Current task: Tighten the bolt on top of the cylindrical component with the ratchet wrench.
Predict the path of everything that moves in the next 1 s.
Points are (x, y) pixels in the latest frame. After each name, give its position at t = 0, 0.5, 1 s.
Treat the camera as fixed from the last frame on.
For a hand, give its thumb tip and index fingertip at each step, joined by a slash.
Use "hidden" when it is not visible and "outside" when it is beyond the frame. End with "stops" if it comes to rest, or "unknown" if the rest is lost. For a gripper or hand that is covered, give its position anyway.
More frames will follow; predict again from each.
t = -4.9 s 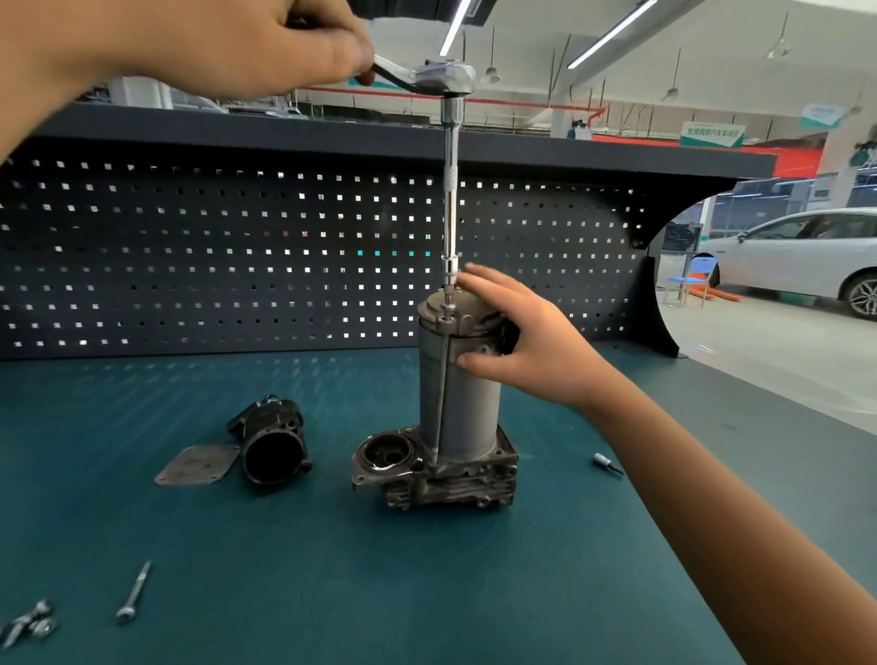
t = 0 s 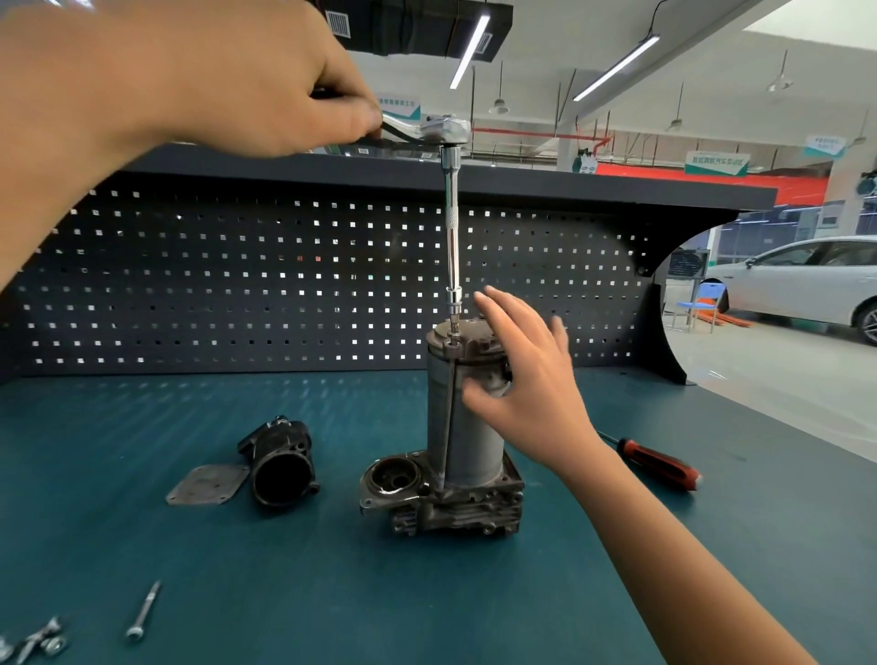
right hand: (467, 371)/(473, 290) (430, 283)/(440, 256) unknown

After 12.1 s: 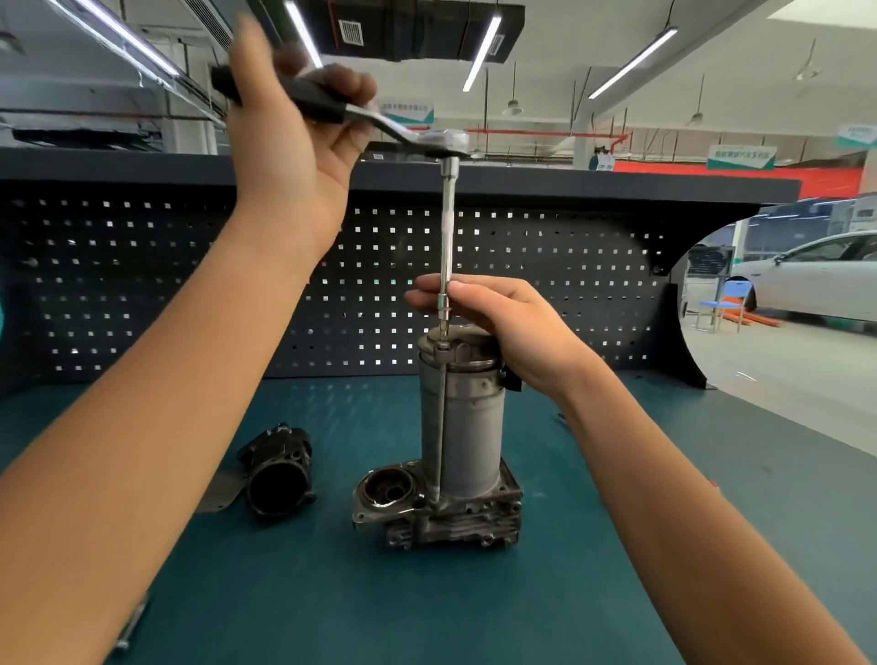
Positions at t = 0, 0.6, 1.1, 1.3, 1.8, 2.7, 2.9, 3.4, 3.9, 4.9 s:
ratchet wrench with extension bar: (397, 132) (411, 118) (411, 137) (410, 124) (404, 147) (389, 151) (411, 127) (398, 146) (418, 118) (395, 146)
left hand: (271, 46)/(331, 66) (298, 7)/(348, 48) (302, 64)/(339, 85) (328, 20)/(366, 58) (311, 99)/(352, 109) (296, 109)/(331, 110) (337, 31)/(360, 60) (294, 95)/(327, 108) (361, 1)/(393, 60) (271, 94)/(330, 104)
right hand: (439, 286)/(412, 284) (438, 290)/(427, 293) (448, 287)/(430, 297) (441, 283)/(427, 293) (447, 287)/(429, 297) (446, 284)/(424, 307) (447, 284)/(429, 302) (447, 290)/(429, 288) (443, 286)/(430, 287) (447, 283)/(426, 275)

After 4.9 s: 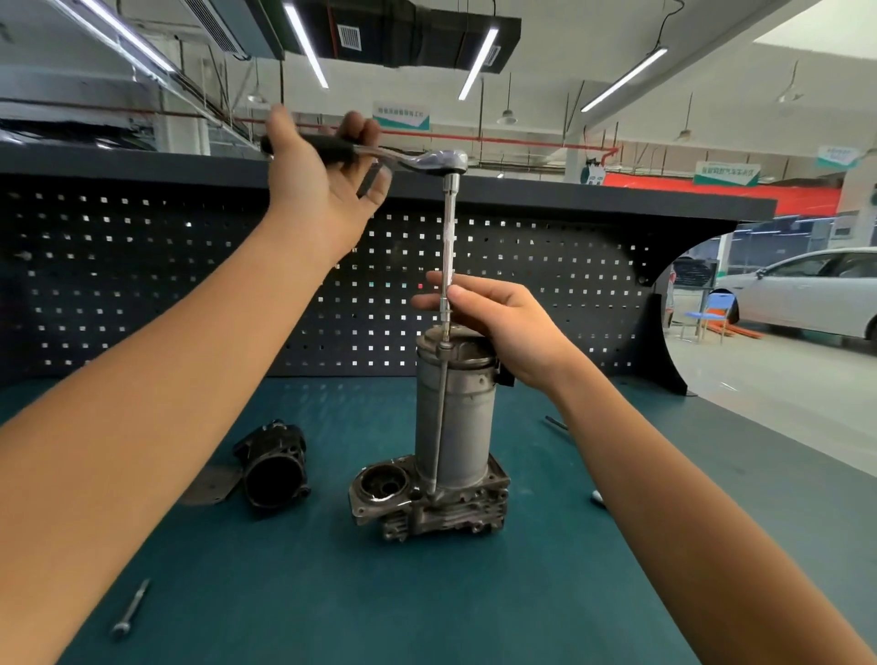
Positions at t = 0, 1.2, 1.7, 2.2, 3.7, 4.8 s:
ratchet wrench with extension bar: (399, 158) (430, 93) (403, 161) (430, 143) (398, 165) (433, 147)
left hand: (285, 106)/(340, 117) (488, 66)/(498, 81) (310, 117)/(351, 129) (361, 58)/(382, 82) (310, 141)/(347, 143) (371, 66)/(386, 64)
right hand: (444, 286)/(425, 279) (438, 297)/(431, 289) (441, 296)/(429, 300) (440, 294)/(426, 300) (442, 299)/(423, 294) (437, 294)/(429, 304)

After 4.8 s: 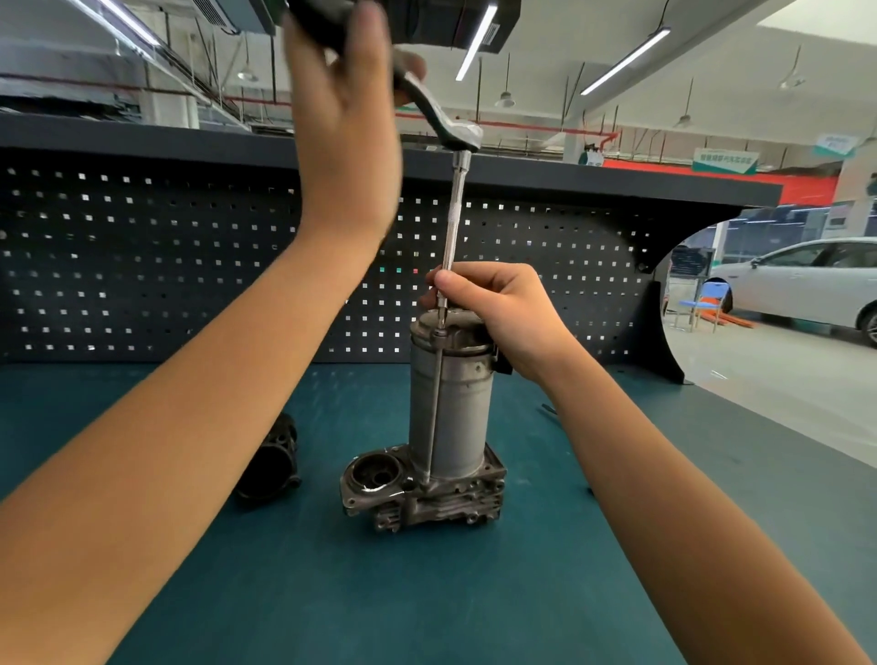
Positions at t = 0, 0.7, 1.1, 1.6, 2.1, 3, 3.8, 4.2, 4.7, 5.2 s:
ratchet wrench with extension bar: (430, 110) (432, 111) (399, 126) (443, 60) (386, 139) (408, 111) (378, 123) (374, 125) (372, 112) (369, 118)
left hand: (360, 11)/(377, 10) (354, 27)/(381, 34) (297, 94)/(347, 97) (497, 52)/(472, 65) (293, 123)/(348, 116) (295, 52)/(335, 51) (269, 82)/(298, 79) (267, 84)/(298, 86) (263, 55)/(287, 51) (263, 74)/(277, 62)
right hand: (433, 277)/(425, 287) (442, 278)/(427, 284) (440, 278)/(417, 275) (435, 282)/(422, 290) (432, 282)/(417, 285) (432, 282)/(419, 287) (450, 378)/(447, 308) (438, 390)/(424, 304) (418, 379)/(401, 304) (436, 389)/(448, 270)

